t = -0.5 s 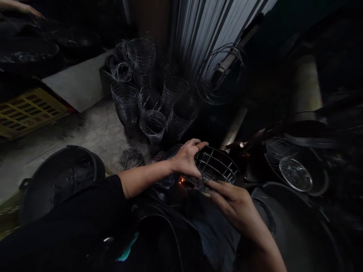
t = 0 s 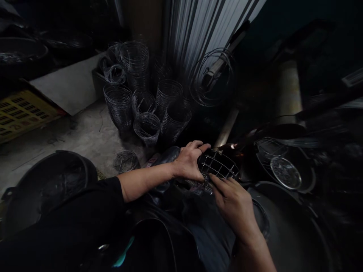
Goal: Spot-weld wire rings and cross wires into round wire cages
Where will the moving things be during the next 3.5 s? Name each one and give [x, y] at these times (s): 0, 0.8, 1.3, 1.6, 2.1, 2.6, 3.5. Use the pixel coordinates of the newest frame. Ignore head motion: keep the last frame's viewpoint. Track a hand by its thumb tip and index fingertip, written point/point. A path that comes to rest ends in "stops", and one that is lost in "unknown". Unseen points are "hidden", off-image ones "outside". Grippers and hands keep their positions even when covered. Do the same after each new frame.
round wire cage with grid: [218, 169] [228, 158] [224, 148] [224, 148] [210, 173] [223, 165] [228, 152]
left hand: [209, 178]/[211, 146] [220, 161]/[221, 133] [225, 151]/[222, 124] [211, 158]/[205, 126] [204, 184]/[213, 151] [216, 174]/[223, 142] [223, 153]/[228, 128]
right hand: [214, 182]/[208, 176] [228, 161]/[222, 158] [234, 164]/[245, 150] [218, 190]/[218, 181] [208, 179]/[203, 176] [223, 174]/[216, 169] [236, 157]/[240, 149]

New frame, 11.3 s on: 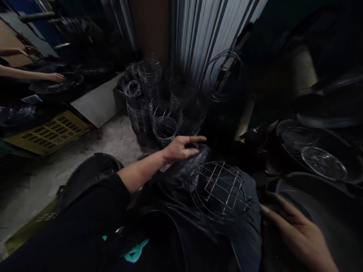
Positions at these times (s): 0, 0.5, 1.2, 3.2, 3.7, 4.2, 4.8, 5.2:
thin wire ring: hidden [245, 190] [223, 186] hidden hidden hidden hidden hidden
thin wire ring: hidden hidden hidden hidden [225, 77] [230, 76] [219, 162] [228, 197]
left hand: [197, 151]/[206, 138] [218, 201]/[238, 188] [210, 161]/[218, 153] [233, 80]/[246, 45] [227, 72]/[237, 60] [232, 58]/[235, 59] [198, 136]/[202, 130] [208, 163]/[211, 157]
right hand: [257, 203]/[263, 191] [269, 200]/[261, 182] [251, 196]/[254, 188] unknown

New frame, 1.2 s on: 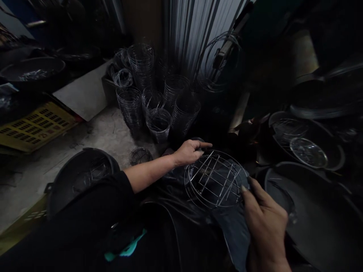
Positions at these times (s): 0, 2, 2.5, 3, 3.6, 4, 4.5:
round wire cage with grid: [214, 178] hidden hidden hidden [220, 182] [220, 183] [217, 182]
thin wire ring: hidden hidden [221, 64] [226, 62] [213, 155] [221, 188] [217, 184]
left hand: [204, 154]/[212, 146] [230, 67]/[244, 27] [224, 58]/[234, 44] [230, 41]/[232, 43] [192, 128]/[196, 122] [202, 156]/[205, 150] [204, 162]/[213, 149]

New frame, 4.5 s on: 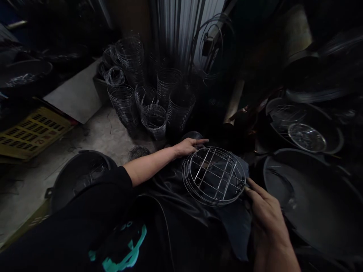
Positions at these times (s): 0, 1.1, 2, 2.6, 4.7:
round wire cage with grid: [214, 174] [213, 175] [210, 176] [219, 174] [202, 161]
left hand: [200, 155]/[208, 141] [187, 163]/[207, 147] [208, 164]/[213, 150] [212, 175]/[215, 147] [205, 178]/[208, 156]

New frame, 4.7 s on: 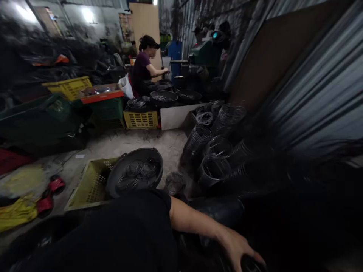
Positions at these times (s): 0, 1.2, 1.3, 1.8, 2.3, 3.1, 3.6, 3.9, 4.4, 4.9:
round wire cage with grid: [254, 264] outside outside outside outside outside outside outside outside outside
left hand: outside/[265, 270] [268, 268]/[295, 235] outside/[301, 242] outside/[321, 256] outside/[339, 254] outside/[360, 243] outside [340, 268]/[351, 222] [289, 258]/[301, 223] outside/[309, 243]

